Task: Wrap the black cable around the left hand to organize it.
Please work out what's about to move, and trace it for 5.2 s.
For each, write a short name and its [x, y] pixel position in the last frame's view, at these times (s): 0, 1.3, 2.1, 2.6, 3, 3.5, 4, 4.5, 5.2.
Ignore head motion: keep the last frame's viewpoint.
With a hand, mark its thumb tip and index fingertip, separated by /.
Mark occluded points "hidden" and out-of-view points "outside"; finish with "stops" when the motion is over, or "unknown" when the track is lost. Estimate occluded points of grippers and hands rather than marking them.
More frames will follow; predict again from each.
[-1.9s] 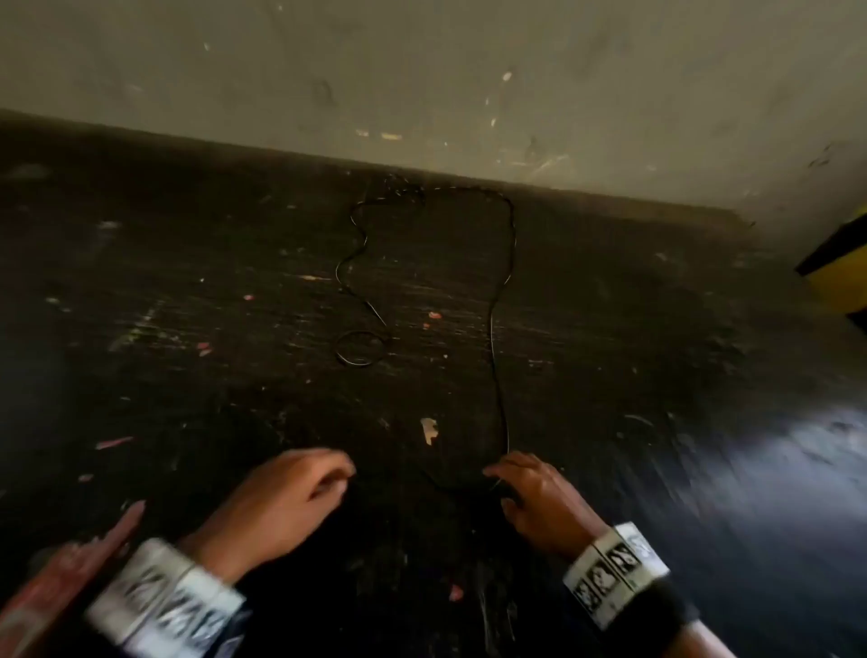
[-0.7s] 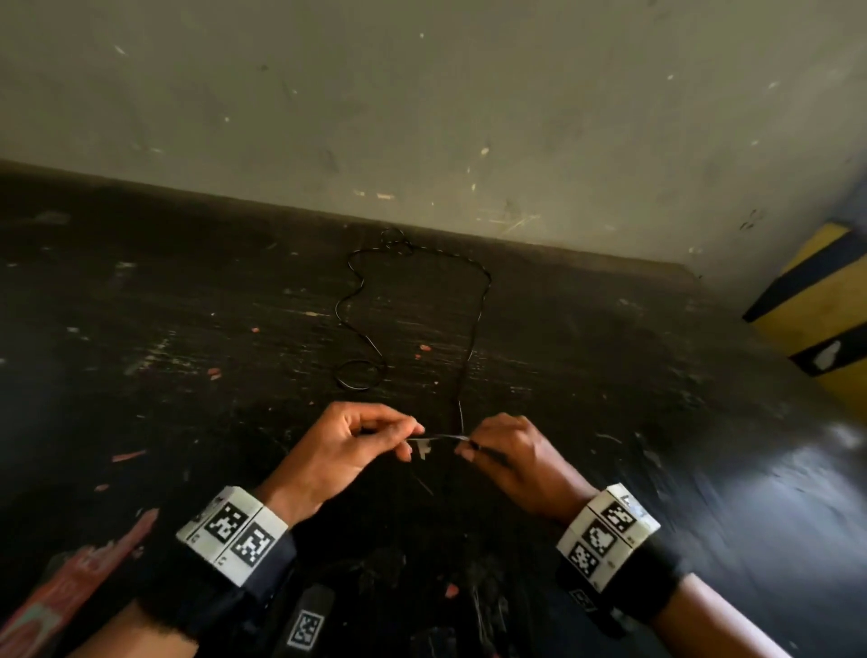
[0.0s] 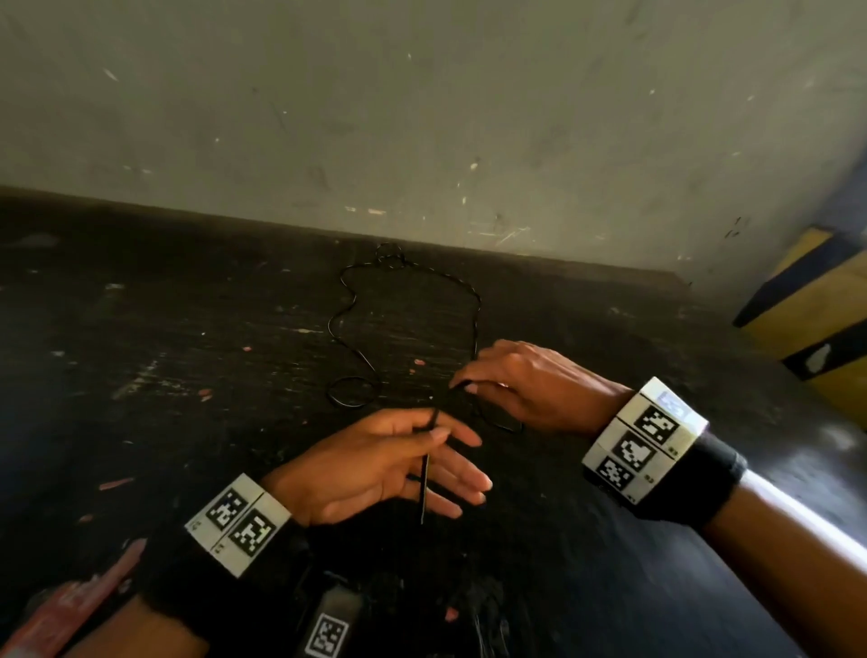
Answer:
black cable: [474, 326] [460, 330] [440, 368] [428, 357] [430, 361] [405, 355] [405, 350] [418, 362] [354, 345]
left hand: [449, 431]/[480, 445] [388, 337]/[427, 312] [363, 369]/[397, 369] [349, 364]/[375, 340] [398, 400]/[416, 364] [355, 383]/[375, 366] [364, 376]/[381, 349] [389, 397]/[430, 372] [351, 282]/[370, 243]
right hand: [469, 384]/[450, 382] [420, 428]/[401, 425] [424, 454]/[409, 462] [465, 454]/[464, 455] [438, 344]/[452, 324] [440, 268]/[453, 275] [447, 261]/[456, 264] [467, 258]/[482, 263] [408, 387]/[404, 400]

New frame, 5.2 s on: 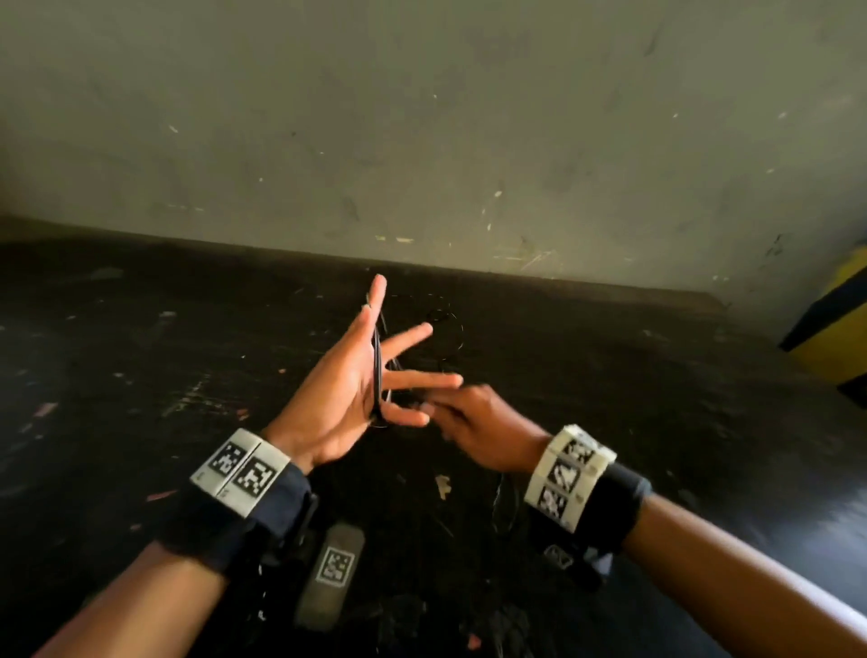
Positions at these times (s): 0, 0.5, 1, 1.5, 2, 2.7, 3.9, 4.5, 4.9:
black cable: [379, 366] [383, 394] [410, 443] [390, 363] [380, 386] [385, 434] [360, 443] [334, 308] [359, 369]
left hand: [373, 307]/[392, 272] [389, 340]/[387, 304] [421, 423]/[449, 397] [381, 307]/[414, 278] [389, 339]/[391, 306] [392, 386]/[443, 353] [396, 397]/[430, 370] [313, 244]/[341, 217] [370, 323]/[380, 288]
right hand: [428, 406]/[424, 419] [403, 468]/[399, 470] [469, 327]/[478, 325] [421, 404]/[409, 421] [426, 457]/[421, 450] [432, 326]/[460, 341] [430, 355]/[439, 351] [360, 442]/[366, 450] [410, 404]/[416, 401]

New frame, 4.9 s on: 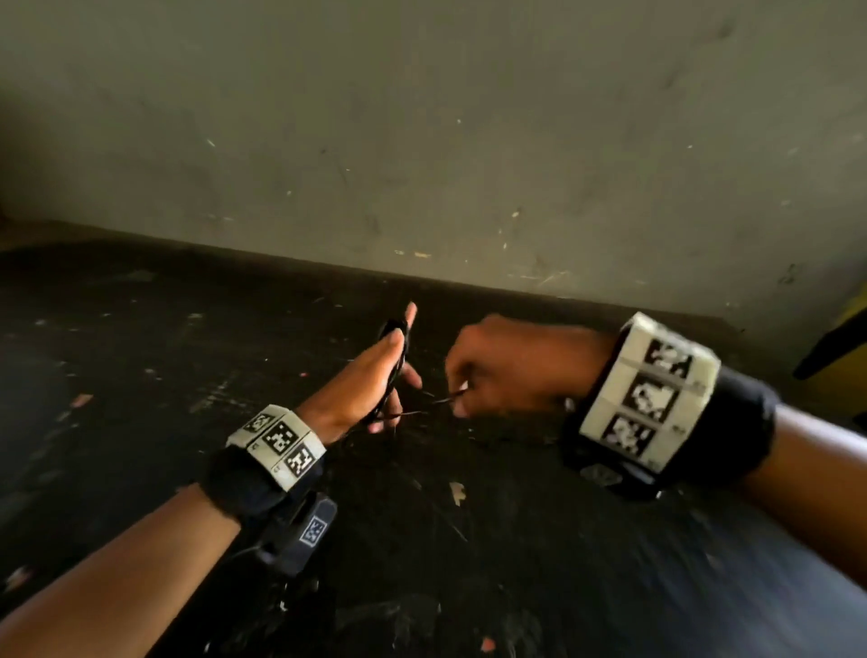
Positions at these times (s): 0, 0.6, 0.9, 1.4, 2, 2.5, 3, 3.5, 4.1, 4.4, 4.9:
black cable: [397, 369] [421, 402] [417, 337] [399, 346] [380, 338] [428, 372] [435, 398] [430, 388] [428, 348] [418, 308] [424, 331]
left hand: [407, 327]/[417, 296] [443, 349]/[478, 324] [419, 275]/[459, 255] [392, 291]/[399, 270] [370, 288]/[377, 268] [435, 329]/[436, 300] [459, 358]/[475, 340] [450, 338]/[476, 319] [438, 289]/[480, 272] [411, 250]/[427, 229] [424, 284]/[421, 255]
right hand: [445, 402]/[450, 401] [471, 303]/[494, 315] [453, 356]/[445, 363] [429, 399]/[423, 401] [438, 428]/[443, 439] [470, 386]/[468, 388] [491, 320]/[511, 314] [490, 300]/[509, 306] [472, 310]/[481, 337] [430, 396]/[419, 380] [450, 436]/[433, 427]

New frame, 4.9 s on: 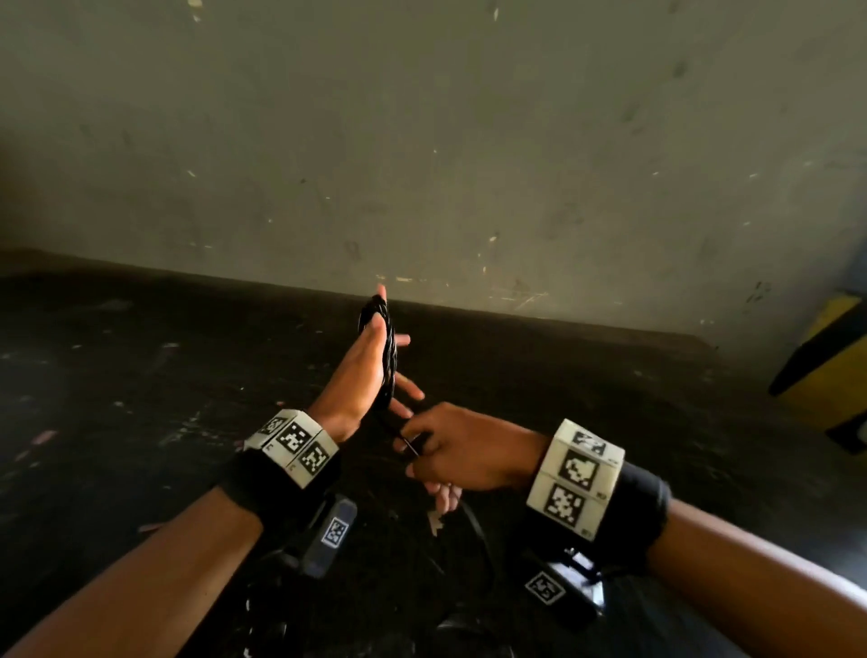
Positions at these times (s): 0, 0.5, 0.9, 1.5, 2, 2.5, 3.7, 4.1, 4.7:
black cable: [387, 360] [406, 417] [406, 436] [362, 431] [384, 444] [406, 401] [415, 411] [398, 404] [383, 356]
left hand: [386, 313]/[385, 284] [418, 378]/[426, 360] [423, 390]/[436, 376] [364, 383]/[358, 399] [390, 396]/[396, 406] [418, 343]/[453, 327] [424, 371]/[442, 350] [409, 357]/[449, 337] [367, 303]/[397, 285]
right hand: [413, 466]/[398, 456] [441, 375]/[445, 379] [454, 327]/[478, 323] [429, 316]/[458, 316] [446, 292]/[477, 295] [457, 329]/[483, 353] [457, 350]/[465, 348] [449, 318]/[458, 332] [400, 436]/[404, 445]

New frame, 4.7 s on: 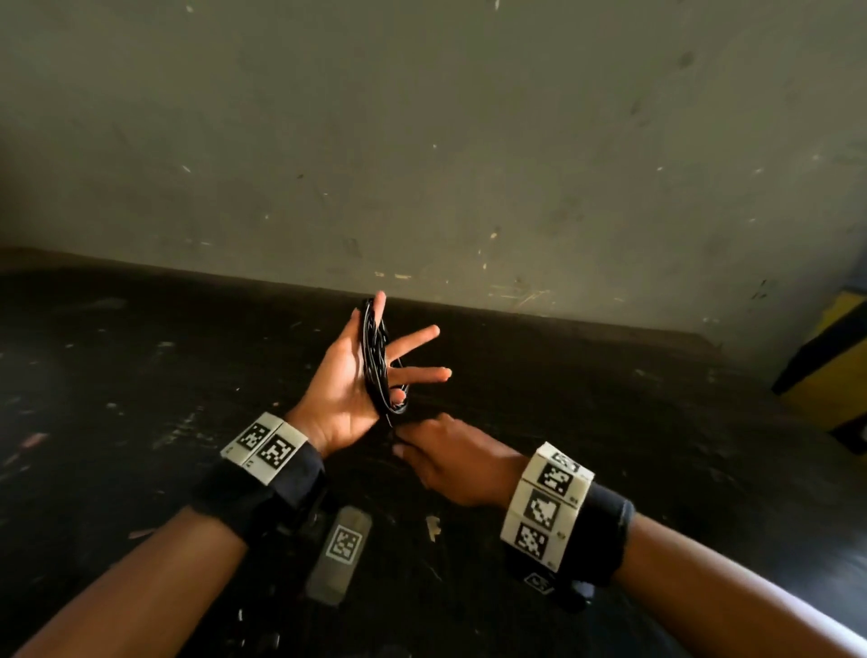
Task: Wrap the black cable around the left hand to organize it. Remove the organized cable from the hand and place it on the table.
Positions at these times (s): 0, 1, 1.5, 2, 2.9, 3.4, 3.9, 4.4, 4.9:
black cable: [378, 361] [407, 422] [404, 446] [392, 486] [401, 502] [405, 513] [409, 468] [341, 499] [298, 509]
left hand: [361, 306]/[392, 287] [414, 378]/[430, 414] [407, 362]/[446, 424] [401, 374]/[417, 441] [404, 380]/[412, 425] [405, 352]/[424, 427] [384, 401]/[401, 434] [336, 423]/[346, 452] [275, 444]/[290, 471]
right hand: [395, 445]/[399, 453] [393, 459]/[404, 404] [387, 463]/[394, 425] [380, 459]/[388, 442] [387, 433]/[379, 432] [377, 443]/[370, 450] [411, 397]/[397, 408] [336, 469]/[333, 431] [294, 471]/[292, 455]

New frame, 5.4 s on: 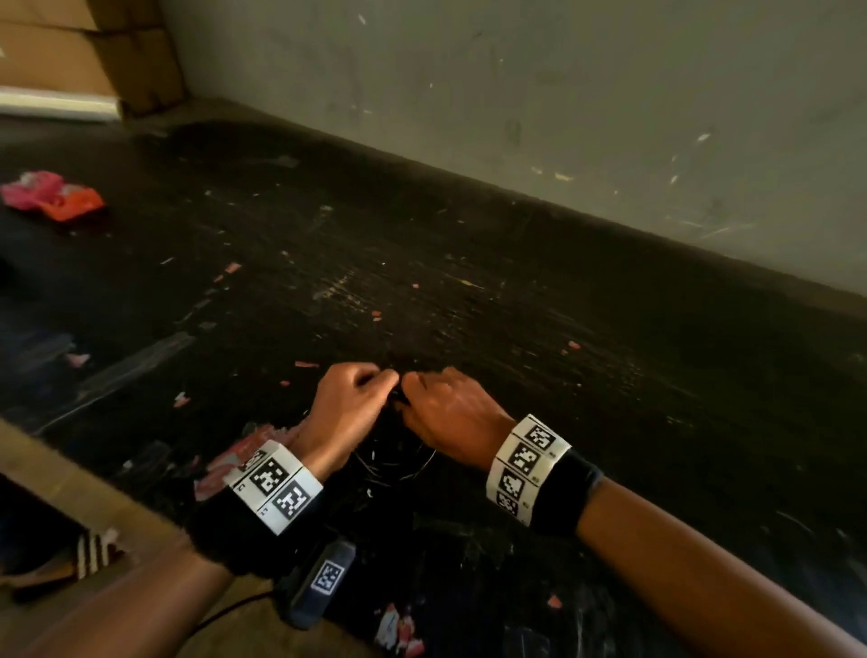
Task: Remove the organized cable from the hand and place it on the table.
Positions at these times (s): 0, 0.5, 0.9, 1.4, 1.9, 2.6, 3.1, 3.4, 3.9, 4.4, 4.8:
black cable: [396, 437] [291, 495] [402, 529] [619, 534] [683, 497] [672, 406] [672, 393] [671, 401] [682, 408] [687, 418] [699, 425]
small black cable strap: hidden [377, 462] [427, 453] [560, 428] [720, 398] [768, 395] [692, 390] [690, 375] [710, 349] [697, 342] [715, 343]
left hand: [398, 368]/[394, 395] [281, 429]/[286, 433] [417, 450]/[418, 471] [642, 449]/[628, 473] [693, 417]/[685, 451] [659, 318]/[651, 354] [658, 306]/[662, 343] [667, 318]/[671, 342] [694, 330]/[705, 349] [684, 335]/[691, 352] [696, 342]/[709, 369]
right hand: [396, 402]/[408, 394] [382, 490]/[385, 478] [431, 458]/[425, 458] [650, 464]/[632, 455] [719, 408]/[706, 400] [745, 415]/[735, 395] [680, 397]/[686, 388] [688, 383]/[684, 372] [702, 387]/[688, 374] [708, 391]/[674, 375] [712, 372]/[704, 357]

